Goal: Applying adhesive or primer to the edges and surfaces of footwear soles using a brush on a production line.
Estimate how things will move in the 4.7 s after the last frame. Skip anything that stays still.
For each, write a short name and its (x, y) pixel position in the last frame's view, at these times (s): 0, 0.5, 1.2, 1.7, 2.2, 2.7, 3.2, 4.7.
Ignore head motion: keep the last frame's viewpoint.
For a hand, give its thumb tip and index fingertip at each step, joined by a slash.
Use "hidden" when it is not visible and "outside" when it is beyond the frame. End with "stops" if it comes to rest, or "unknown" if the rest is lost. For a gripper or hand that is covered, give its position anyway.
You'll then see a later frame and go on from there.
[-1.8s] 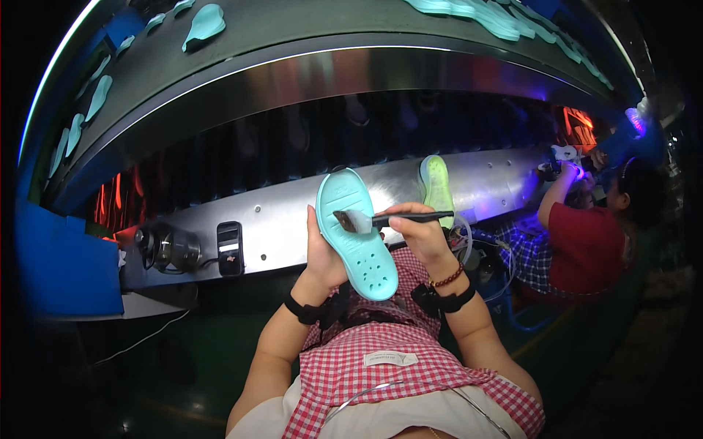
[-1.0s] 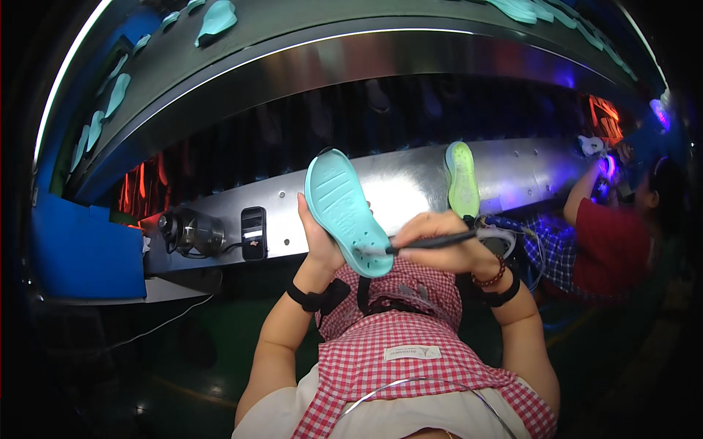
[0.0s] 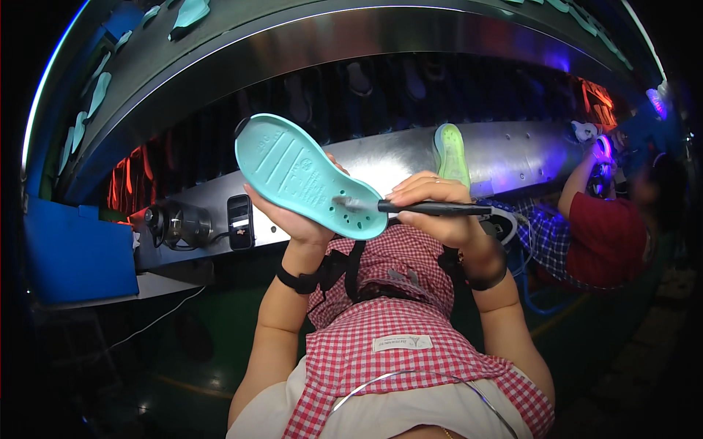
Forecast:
black-handled glue brush: (409, 206) (411, 217) (424, 254) (424, 225) (428, 237) (385, 238) (407, 212) (404, 254)
turquoise shoe sole: (305, 181) (301, 178) (378, 172) (369, 200) (310, 191) (316, 190) (310, 189) (343, 139)
left hand: (242, 185)/(309, 144) (232, 182)/(301, 138) (333, 173)/(368, 176) (325, 188)/(355, 191) (245, 167)/(294, 154) (259, 179)/(310, 155) (237, 182)/(297, 143) (293, 151)/(344, 142)
right hand: (399, 229)/(394, 211) (404, 227)/(393, 213) (420, 263)/(407, 254) (434, 238)/(418, 230) (425, 250)/(420, 230) (378, 243)/(369, 231) (396, 230)/(386, 210) (398, 263)/(386, 249)

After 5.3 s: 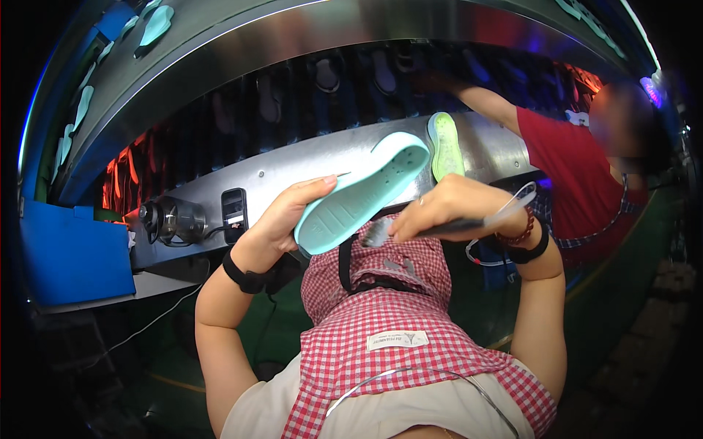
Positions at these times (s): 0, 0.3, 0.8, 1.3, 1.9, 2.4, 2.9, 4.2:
black-handled glue brush: (428, 228) (430, 206) (405, 166) (445, 173) (455, 183) (462, 186) (465, 171) (397, 162)
turquoise shoe sole: (360, 194) (356, 194) (362, 168) (311, 109) (197, 6) stops
turquoise shoe sole: hidden hidden hidden outside outside outside (313, 91) (353, 188)
left hand: (336, 176)/(358, 179) (330, 180)/(350, 180) (329, 168)/(354, 165) (266, 126)/(306, 106) outside outside (277, 137)/(315, 120) (302, 164)/(352, 152)
right hand: (424, 236)/(405, 232) (436, 218)/(415, 209) (402, 171)/(392, 164) (455, 179)/(444, 167) (464, 183)/(457, 175) (471, 189)/(465, 180) (467, 177)/(467, 159) (385, 181)/(377, 168)

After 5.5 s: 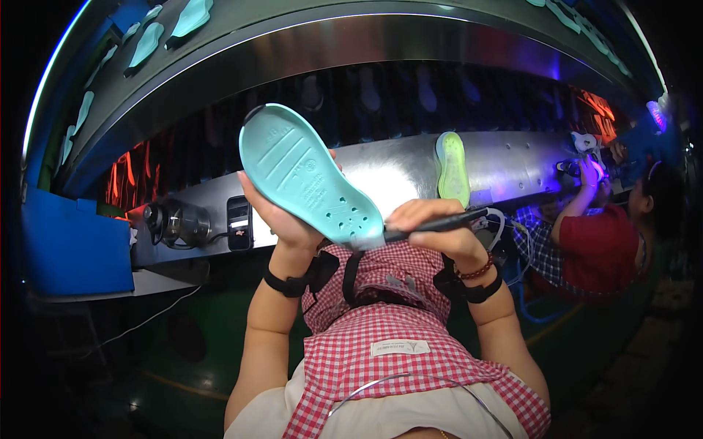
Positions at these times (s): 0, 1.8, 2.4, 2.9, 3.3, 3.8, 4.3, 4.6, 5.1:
black-handled glue brush: (409, 230) (408, 213) (398, 232) (417, 225) (406, 236) (398, 239) (403, 238) (416, 263) (425, 255)
turquoise shoe sole: (305, 179) (349, 214) (331, 203) (305, 184) (331, 155) (323, 145) (335, 137) (344, 138) (391, 203)
left hand: (240, 173)/(303, 136) (293, 176)/(354, 164) (262, 188)/(326, 148) (223, 182)/(305, 132) (292, 183)/(337, 151) (281, 175)/(328, 140) (287, 166)/(330, 137) (295, 157)/(346, 142) (361, 178)/(382, 186)
right hand: (411, 242)/(402, 230) (404, 225)/(398, 208) (388, 248)/(380, 230) (420, 240)/(411, 227) (403, 236)/(395, 222) (394, 245)/(386, 227) (397, 247)/(387, 233) (404, 276)/(396, 266) (428, 260)/(410, 261)

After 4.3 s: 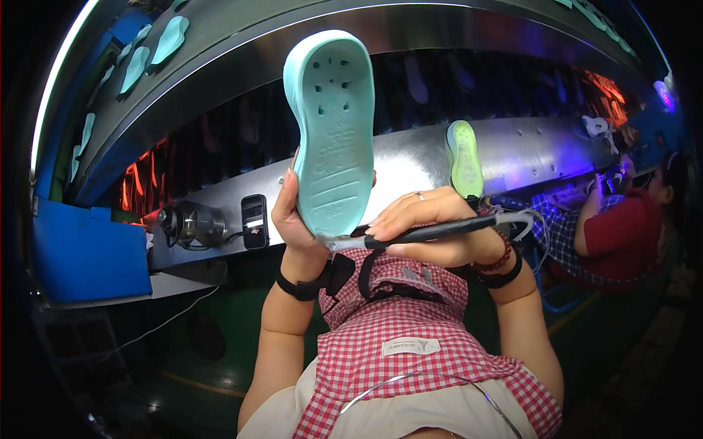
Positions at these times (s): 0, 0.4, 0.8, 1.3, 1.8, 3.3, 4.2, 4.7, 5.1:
black-handled glue brush: (402, 236) (416, 260) (427, 251) (448, 233) (417, 211) (399, 185) (483, 185) (474, 185) (481, 192)
turquoise shoe sole: (332, 136) (340, 136) (392, 197) (383, 210) (384, 186) (366, 182) (210, 13) stops
left hand: (284, 170)/(326, 137) (290, 161)/(341, 141) (358, 176)/(383, 182) (357, 193)/(374, 195) (349, 180)/(377, 181) (353, 182)/(371, 172) outside outside outside
right hand: (397, 245)/(386, 232) (405, 274)/(396, 264) (431, 256)/(412, 257) (455, 243)/(435, 242) (415, 215)/(404, 204) (393, 194)/(394, 173) (511, 177)/(488, 174) (493, 179)/(474, 176) (498, 189)/(482, 186)

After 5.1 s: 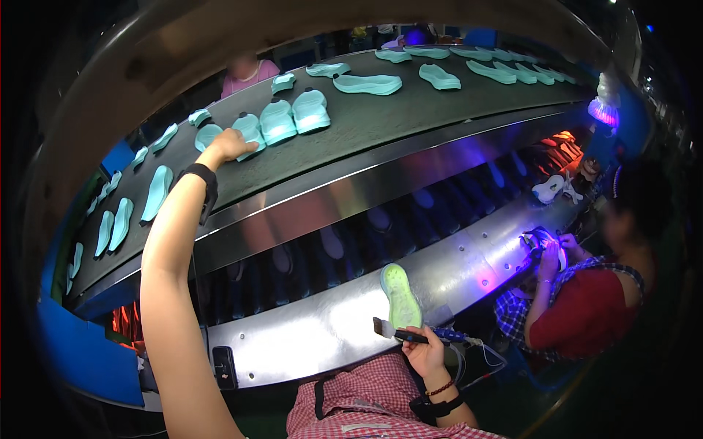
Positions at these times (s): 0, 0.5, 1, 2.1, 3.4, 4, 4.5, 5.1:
black-handled glue brush: (409, 335) (402, 334) (396, 332) (310, 341) (307, 391) (307, 379) (303, 398) (319, 400)
turquoise shoe sole: (210, 138) (304, 108) (228, 223) (298, 363) (256, 351) (238, 348) (291, 341) (297, 377)
turquoise shoe sole: (248, 134) (339, 106) (312, 121) hidden hidden hidden hidden hidden
turquoise shoe sole: (278, 121) (375, 99) (346, 113) hidden hidden hidden hidden hidden
turquoise shoe sole: (311, 111) (419, 94) (389, 107) hidden hidden hidden hidden hidden
left hand: (260, 147)/(241, 147) (311, 127)/(303, 121) (208, 254)/(209, 241) (261, 352)/(299, 346) (217, 354)/(246, 331) (194, 356)/(229, 328) (246, 357)/(275, 348) (253, 373)/(282, 371)
right hand: (428, 326)/(409, 328) (410, 336)/(401, 328) (399, 334)/(397, 324) (309, 344)/(306, 333) (301, 395)/(291, 385) (308, 389)/(298, 378) (304, 408)/(290, 398) (328, 411)/(311, 405)

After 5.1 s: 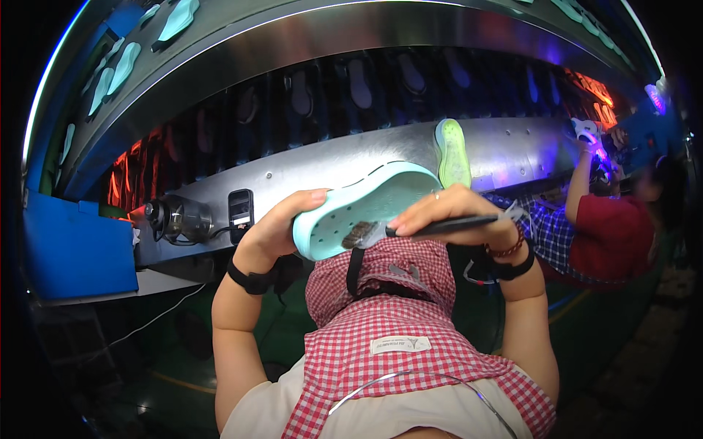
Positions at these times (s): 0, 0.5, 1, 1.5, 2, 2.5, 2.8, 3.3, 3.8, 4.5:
black-handled glue brush: (417, 228) (428, 253) (392, 262) (397, 215) (389, 212) (393, 210) (394, 233) (420, 236) (440, 229) (397, 227)
turquoise shoe sole: (367, 209) (314, 197) (313, 191) (298, 185) (326, 148) (315, 139) (319, 128) (377, 191) (363, 202) (366, 173)
left hand: (321, 195)/(350, 199) (248, 172)/(299, 160) (253, 185)/(312, 157) (228, 189)/(291, 145) (264, 187)/(320, 144) (271, 173)/(303, 135) (265, 167)/(300, 129) (343, 174)/(368, 168) (337, 188)/(358, 186) (323, 173)/(360, 172)
right hand: (424, 246)/(406, 235) (423, 266)/(414, 249) (383, 261)/(378, 251) (388, 240)/(377, 223) (391, 224)/(381, 210) (388, 226)/(379, 208) (388, 249)/(379, 235) (420, 248)/(402, 243) (440, 234)/(420, 230) (396, 230)/(390, 220)

